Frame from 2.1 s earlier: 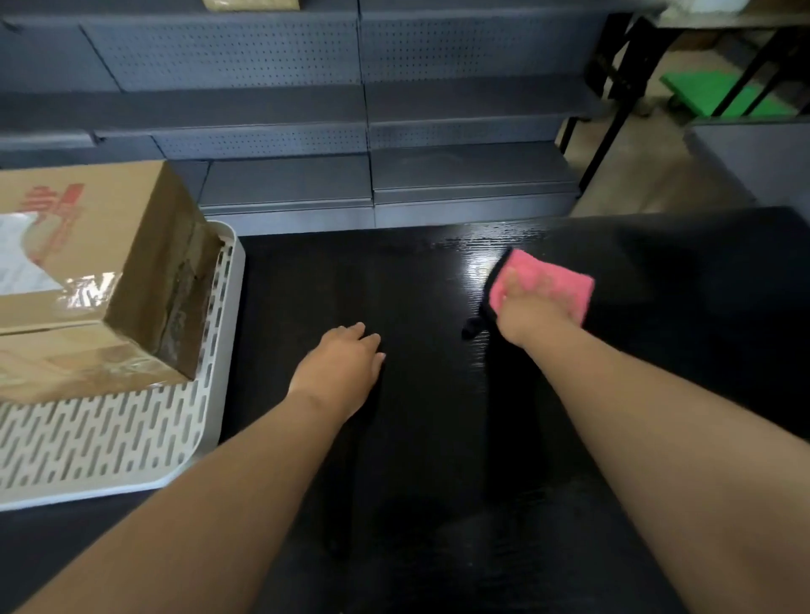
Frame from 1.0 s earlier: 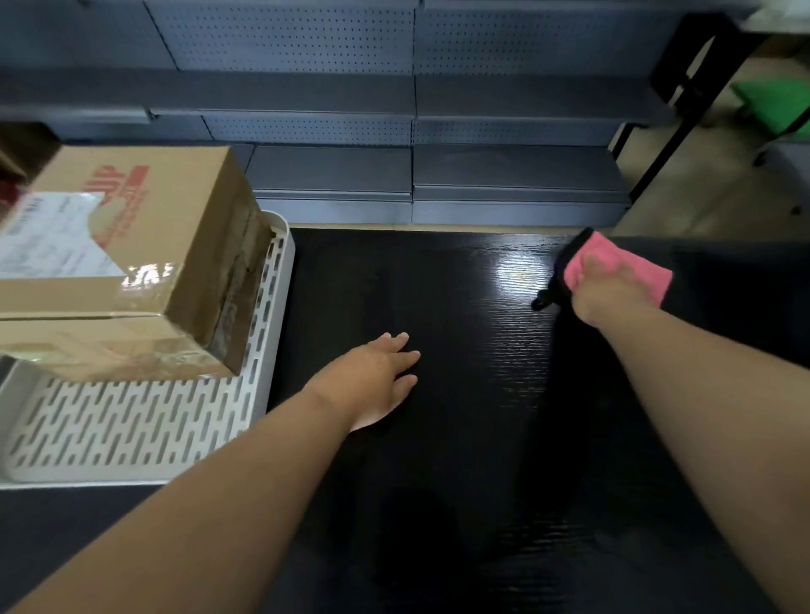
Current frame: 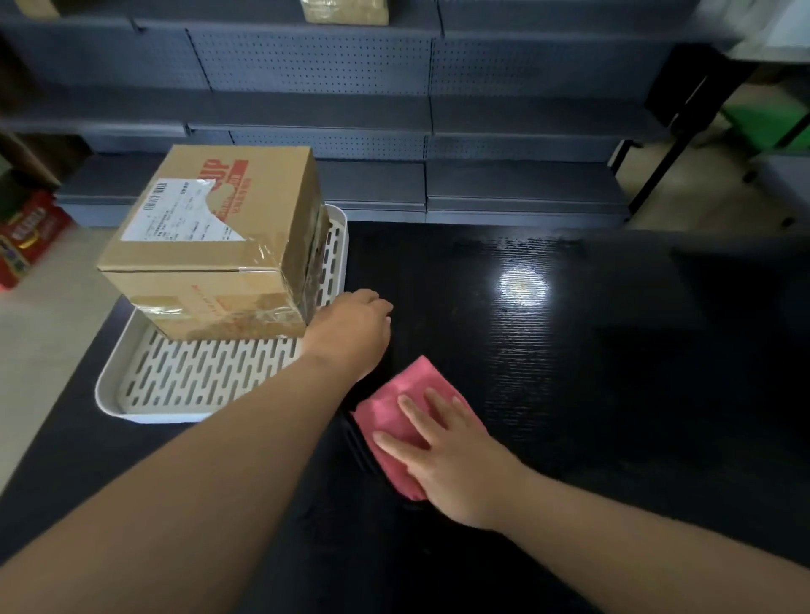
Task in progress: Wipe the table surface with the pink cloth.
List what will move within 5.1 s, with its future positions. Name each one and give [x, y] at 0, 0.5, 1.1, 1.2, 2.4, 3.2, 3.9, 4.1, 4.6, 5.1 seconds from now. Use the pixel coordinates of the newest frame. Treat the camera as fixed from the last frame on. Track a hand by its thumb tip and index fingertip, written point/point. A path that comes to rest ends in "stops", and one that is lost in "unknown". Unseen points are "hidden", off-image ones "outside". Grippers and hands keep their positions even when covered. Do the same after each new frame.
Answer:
pink cloth with black edge: [415, 425] [427, 424] [613, 386] [711, 386] [722, 262] [789, 350] [730, 429] [764, 383] [659, 337] [611, 261]
left hand: [383, 313]/[386, 301] [388, 326]/[386, 316] [476, 340]/[472, 323] [487, 339]/[481, 323] [551, 298]/[533, 294] [623, 330]/[601, 307] [622, 346]/[599, 322] [609, 342]/[587, 319] [523, 327]/[502, 308] [464, 297]/[453, 277]
right hand: [418, 477]/[386, 430] [404, 468]/[385, 403] [599, 398]/[580, 363] [675, 383]/[673, 361] [690, 269]/[699, 251] [754, 359]/[753, 325] [699, 446]/[690, 386] [728, 387]/[723, 348] [630, 359]/[621, 304] [577, 277]/[583, 238]

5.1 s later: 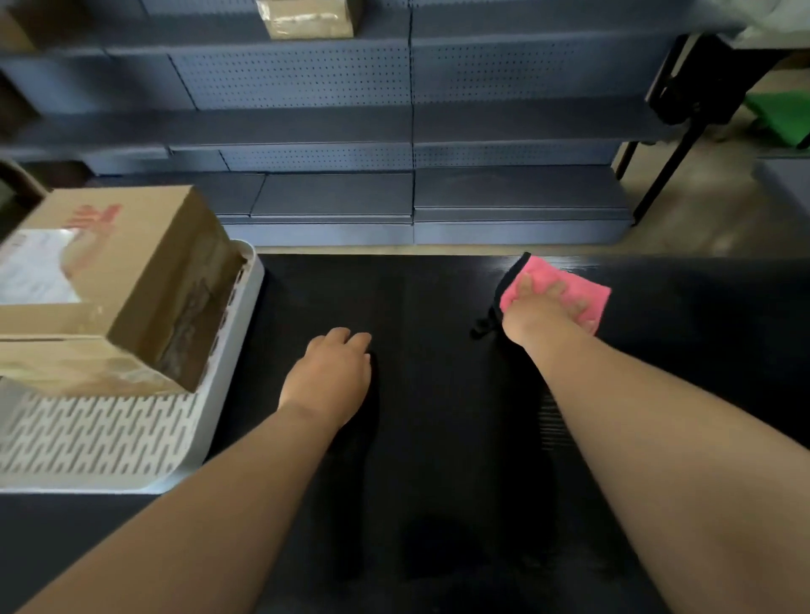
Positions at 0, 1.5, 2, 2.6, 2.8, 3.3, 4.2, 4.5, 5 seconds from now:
pink cloth with black edge: [553, 297] [366, 463] [467, 462] [463, 329] [480, 297] [621, 280] [665, 397] [735, 425] [639, 416]
left hand: [368, 348]/[365, 322] [307, 365]/[322, 336] [356, 385]/[367, 356] [385, 365]/[391, 339] [404, 353]/[408, 331] [448, 344]/[444, 324] [485, 361]/[472, 346] [474, 386]/[463, 360] [388, 418]/[384, 389]
right hand: [515, 316]/[525, 270] [345, 508]/[325, 438] [442, 495]/[432, 426] [439, 352]/[435, 297] [457, 314]/[451, 273] [588, 287]/[591, 258] [633, 402]/[634, 361] [693, 428]/[700, 385] [589, 424]/[602, 382]

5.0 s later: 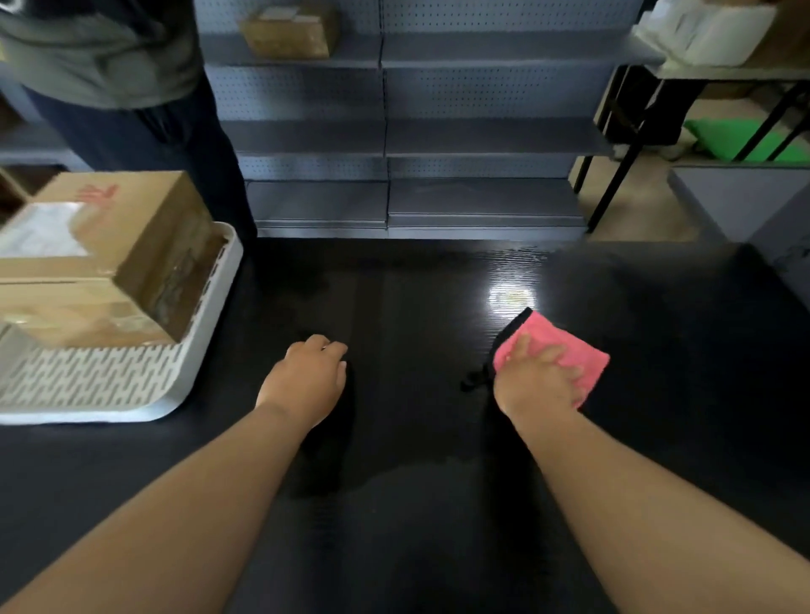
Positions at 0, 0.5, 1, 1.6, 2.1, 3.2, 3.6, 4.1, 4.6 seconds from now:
pink cloth with black edge: [549, 358] [512, 388] [302, 463] [394, 499] [320, 603] [222, 498] [293, 406] [335, 319] [316, 270]
left hand: [343, 356]/[341, 337] [271, 381]/[278, 360] [225, 387]/[237, 364] [251, 436]/[262, 408] [225, 521]/[238, 479] [132, 432]/[157, 404] [159, 391]/[184, 368] [230, 334]/[249, 317] [243, 309]/[256, 299]
right hand: [510, 365]/[523, 335] [477, 414]/[475, 407] [285, 491]/[278, 443] [365, 524]/[376, 473] outside/[286, 609] [186, 550]/[214, 450] [253, 419]/[282, 373] [305, 333]/[315, 299] [299, 288]/[300, 263]

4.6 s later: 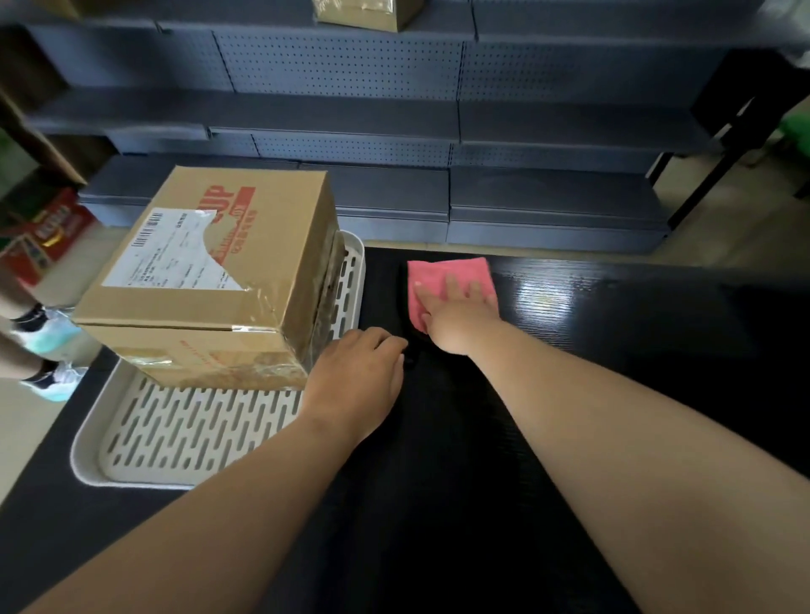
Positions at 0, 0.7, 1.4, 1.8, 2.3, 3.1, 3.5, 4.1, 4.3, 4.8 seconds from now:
pink cloth with black edge: [451, 295] [429, 360] [607, 450] [551, 505] [557, 477] [639, 286] [809, 363] [685, 473] outside outside
left hand: [397, 353]/[401, 335] [390, 354]/[391, 346] [353, 436]/[358, 411] [364, 448]/[370, 421] [428, 410]/[427, 389] [484, 353]/[475, 338] [498, 370]/[489, 351] [484, 472]/[478, 441] [466, 509]/[461, 472] [453, 576]/[450, 526]
right hand: [433, 317]/[428, 284] [402, 397]/[383, 360] [569, 465]/[564, 419] [557, 568]/[543, 534] [574, 525]/[549, 497] [614, 292]/[607, 265] [752, 356]/[764, 351] [679, 536]/[655, 530] [766, 525]/[783, 494] [778, 590]/[791, 544]

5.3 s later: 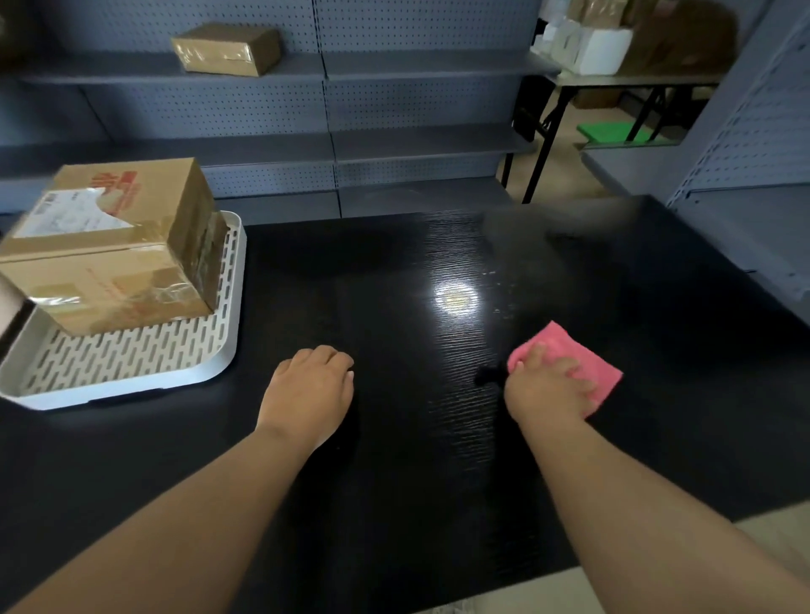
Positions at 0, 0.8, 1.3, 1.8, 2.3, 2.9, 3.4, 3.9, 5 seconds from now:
pink cloth with black edge: [563, 367] [462, 295] [502, 301] [522, 342] [463, 355] [481, 290] [420, 261] [401, 260] [509, 257]
left hand: [353, 365]/[355, 348] [355, 319]/[352, 317] [354, 359]/[330, 327] [345, 373]/[319, 333] stops
right hand: [523, 365]/[540, 343] [437, 308]/[439, 283] [468, 309]/[477, 287] [492, 348]/[504, 321] [426, 366]/[440, 332] [446, 298]/[461, 271] [399, 279]/[402, 262] [376, 275]/[385, 261] [485, 266]/[493, 264]

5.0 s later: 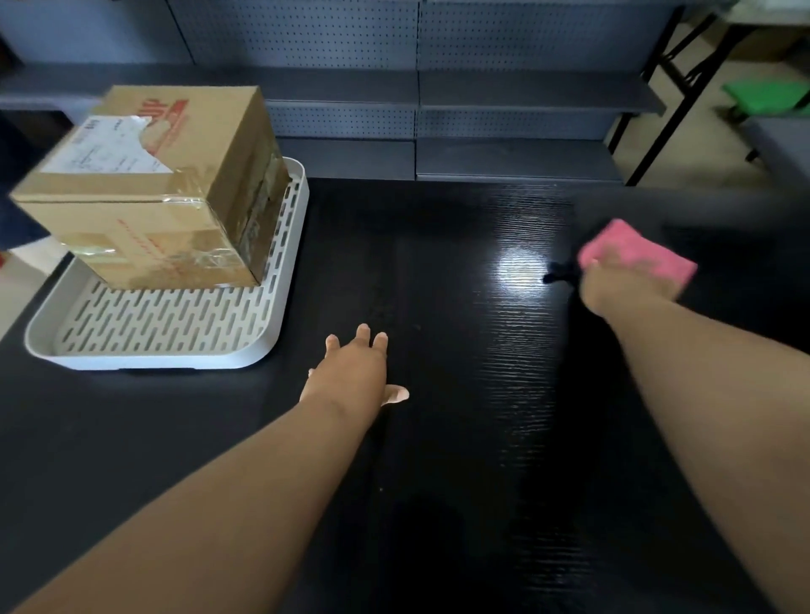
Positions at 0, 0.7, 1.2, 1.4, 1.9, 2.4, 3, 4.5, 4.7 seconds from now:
pink cloth with black edge: [635, 262] [589, 287] [377, 252] [464, 245] [493, 306] [533, 374] [572, 342] [227, 493] [111, 528]
left hand: [399, 390]/[379, 327] [402, 389]/[381, 325] [402, 388]/[383, 328] [402, 391]/[383, 328] [402, 390]/[381, 327] [350, 346]/[349, 315] [284, 358]/[296, 323] [133, 389]/[157, 363] [34, 416]/[71, 384]
right hand: [598, 269]/[607, 266] [549, 286]/[566, 266] [359, 271]/[359, 252] [429, 264]/[430, 235] [459, 320]/[461, 285] [486, 374]/[508, 338] [535, 348]/[549, 316] [170, 530]/[197, 445] [57, 565]/[98, 482]

